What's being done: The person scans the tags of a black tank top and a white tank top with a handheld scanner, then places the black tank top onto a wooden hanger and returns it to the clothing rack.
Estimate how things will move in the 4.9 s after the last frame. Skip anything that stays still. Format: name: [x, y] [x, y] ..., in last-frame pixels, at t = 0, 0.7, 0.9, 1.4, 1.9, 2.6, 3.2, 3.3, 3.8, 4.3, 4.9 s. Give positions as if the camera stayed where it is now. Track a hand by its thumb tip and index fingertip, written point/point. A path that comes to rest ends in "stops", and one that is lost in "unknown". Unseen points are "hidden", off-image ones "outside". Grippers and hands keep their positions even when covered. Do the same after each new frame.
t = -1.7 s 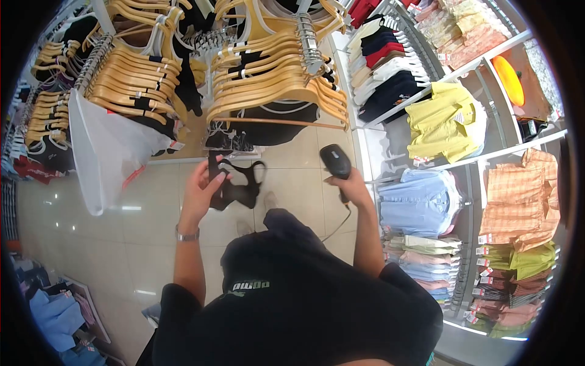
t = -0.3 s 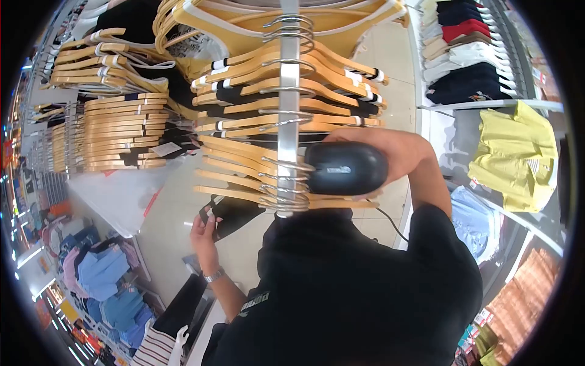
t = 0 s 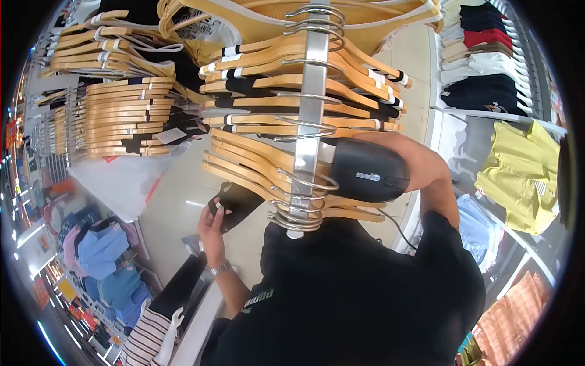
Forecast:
black tank top: [238, 203] [244, 197] [248, 195] [259, 195] [254, 210] [226, 293] [221, 299] [220, 302] [227, 301] [225, 314] [239, 315]
black handheld barcode scanner: [367, 171] [425, 158] [441, 164] [479, 199] [472, 274] [367, 313] [344, 293] [342, 294] [323, 299] [316, 302] [333, 322]
wooden hanger: [306, 167] [363, 161] [390, 164] [452, 191] [463, 255] [336, 301] [317, 289] [311, 292] [294, 302] [291, 302] [300, 313]
left hand: [221, 209]/[218, 200] [225, 203]/[224, 193] [227, 201]/[226, 192] [233, 198]/[234, 187] [229, 210]/[232, 193] [212, 294]/[208, 270] [195, 304]/[195, 281] [198, 307]/[196, 285] [204, 304]/[194, 287] [202, 318]/[206, 301] [203, 316]/[188, 311]
right hand: [376, 197]/[351, 148] [404, 183]/[401, 147] [414, 189]/[409, 160] [457, 219]/[468, 202] [462, 285]/[476, 265] [350, 320]/[357, 305] [332, 306]/[329, 294] [333, 307]/[327, 295] [313, 312]/[307, 301] [308, 315]/[302, 302] [315, 326]/[315, 312]

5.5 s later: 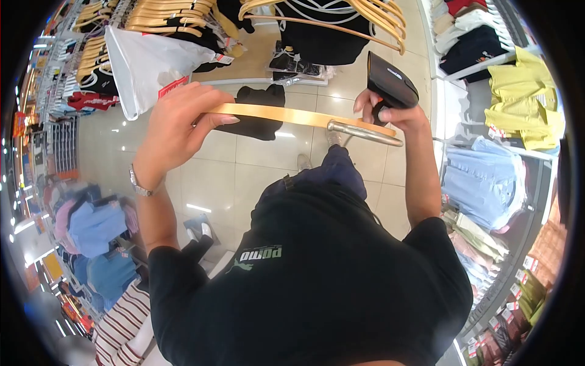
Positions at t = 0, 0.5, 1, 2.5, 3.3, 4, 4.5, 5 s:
black tank top: [256, 124] [229, 161] [246, 158] [269, 126] [255, 134] [238, 114] [243, 126] [251, 143]
black handheld barcode scanner: [390, 84] [271, 84] [296, 112] [342, 83] [343, 75] [306, 55] [300, 70] [340, 123]
wooden hanger: [311, 119] [348, 91] [244, 94] [230, 113] [227, 127] [241, 80] [237, 72] [282, 103]
left hand: [228, 116]/[227, 98] [227, 143]/[222, 120] [191, 150]/[190, 141] [196, 150]/[198, 144] [193, 152]/[193, 146] [203, 112]/[203, 107] [198, 102]/[204, 110] [190, 101]/[199, 115]
right hand: [385, 119]/[373, 101] [283, 105]/[273, 100] [295, 133]/[281, 115] [336, 94]/[336, 81] [330, 86]/[334, 76] [301, 88]/[299, 69] [304, 108]/[288, 83] [334, 149]/[321, 121]

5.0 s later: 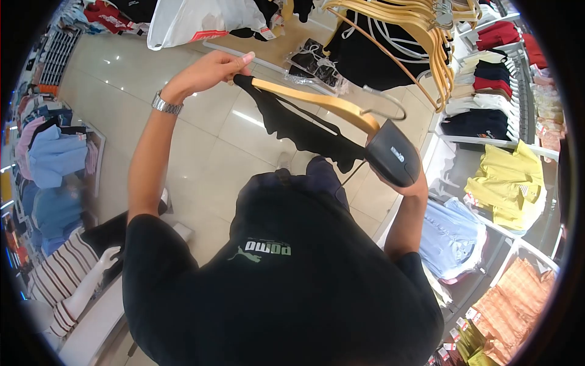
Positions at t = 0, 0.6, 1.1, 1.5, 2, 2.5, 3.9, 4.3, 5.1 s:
black tank top: [302, 133] [312, 136] [311, 120] [317, 123] [340, 135] [343, 123] [371, 148] [404, 211] [409, 235]
black handheld barcode scanner: [393, 154] [354, 204] [357, 198] [373, 185] [422, 150] [428, 131] [439, 176] [473, 222] [451, 233]
wooden hanger: [352, 112] [314, 175] [320, 169] [331, 149] [386, 103] [379, 79] [428, 139] [460, 192] [428, 220]
left hand: [251, 58]/[245, 77] [255, 99]/[250, 107] [233, 85]/[239, 83] [249, 105]/[251, 87] [307, 90]/[297, 88] [302, 95]/[290, 104] [382, 205]/[388, 195] [399, 157]/[400, 140] [389, 236]/[400, 213]
right hand: [378, 172]/[376, 144] [354, 208]/[351, 188] [357, 203]/[353, 181] [367, 195]/[362, 170] [401, 168]/[403, 144] [413, 149]/[416, 127] [411, 191]/[423, 159] [446, 238]/[454, 217] [443, 239]/[451, 209]

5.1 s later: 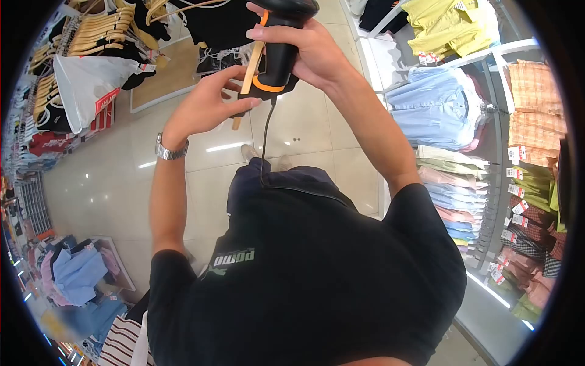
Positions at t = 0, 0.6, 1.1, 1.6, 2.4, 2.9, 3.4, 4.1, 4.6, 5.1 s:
black tank top: [261, 78] [229, 85] [272, 71] [283, 62] [293, 68] [299, 78] [301, 60] [319, 61] [395, 74] [386, 68]
black handheld barcode scanner: [283, 27] [404, 19] [367, 37] [408, 36] [421, 47] [422, 38] [438, 50] [449, 55] [450, 49] [450, 65]
wooden hanger: [257, 48] outside outside outside outside outside outside outside outside [446, 4]
left hand: [255, 100]/[254, 76] [186, 41]/[191, 41] [190, 40]/[197, 38] [227, 79]/[215, 57] [247, 94]/[241, 85] [237, 91]/[244, 103] [253, 112]/[249, 110] [232, 95]/[248, 89] [421, 179]/[409, 173] [395, 160]/[382, 157]
right hand: [258, 36]/[255, 17] [382, 38]/[376, 0] [364, 68]/[351, 39] [394, 69]/[389, 30] [407, 77]/[403, 42] [409, 63]/[405, 31] [421, 76]/[421, 39] [434, 64]/[438, 45] [433, 64]/[437, 47] [435, 77]/[440, 61]

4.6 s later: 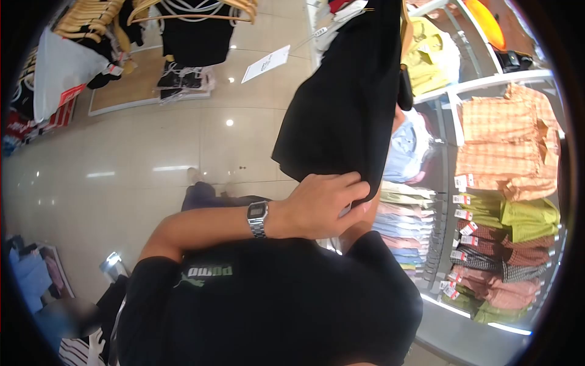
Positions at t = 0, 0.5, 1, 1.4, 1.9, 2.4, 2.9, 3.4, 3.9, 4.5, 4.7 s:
black tank top: [347, 110] [340, 104] [286, 120] [288, 141] [264, 104] [280, 110] [308, 137] [297, 136] [283, 138] [227, 129] [218, 122]
black handheld barcode scanner: [404, 89] [402, 103] [368, 130] [354, 131] [353, 118] [333, 97] [378, 114] [386, 136] [411, 140] [418, 138] [391, 124]
wooden hanger: [406, 32] [409, 47] [332, 84] [304, 96] [286, 93] [313, 80] [343, 90] [348, 114] [410, 105] [410, 101] [375, 104]
left hand: [365, 205]/[354, 200] [341, 189]/[328, 186] [219, 112]/[206, 91] [234, 104]/[226, 99] [267, 142]/[264, 137] [315, 173]/[307, 132] [295, 82]/[273, 50] [252, 74]/[261, 64] [236, 89]/[239, 92] [228, 92]/[242, 82] [205, 93]/[220, 69]
right hand: [386, 102]/[392, 86] [386, 113]/[393, 99] [350, 149]/[356, 123] [342, 151]/[342, 128] [337, 138]/[333, 122] [315, 122]/[315, 108] [358, 143]/[363, 133] [363, 158]/[370, 154] [385, 141]/[401, 141] [398, 131]/[411, 115] [365, 119]/[383, 96]

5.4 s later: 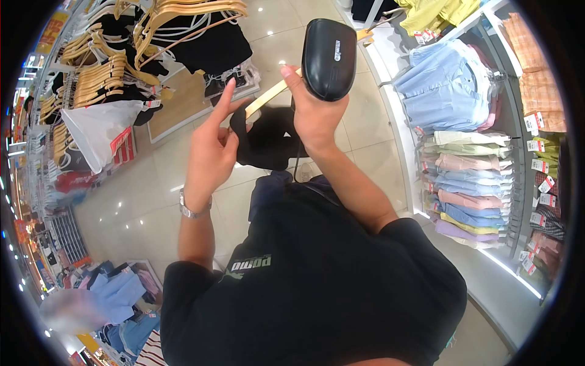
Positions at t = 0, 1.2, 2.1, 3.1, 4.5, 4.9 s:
black tank top: [268, 137] [260, 138] [262, 142] [267, 137] [262, 139] [246, 122]
black handheld barcode scanner: [329, 60] [367, 99] [324, 93] [324, 81] [346, 71] [317, 92]
wooden hanger: [288, 82] [274, 23] [223, 97] [256, 111] [271, 114] [268, 89]
left hand: [232, 137]/[234, 84] [215, 102]/[217, 108] [179, 167]/[186, 166] [199, 158]/[203, 154] [216, 153]/[219, 149] [209, 131]/[214, 128]
right hand: [287, 68]/[294, 68] [348, 104]/[350, 103] [319, 100]/[316, 97] [318, 98]/[315, 91] [336, 90]/[337, 81] [317, 115]/[297, 78]

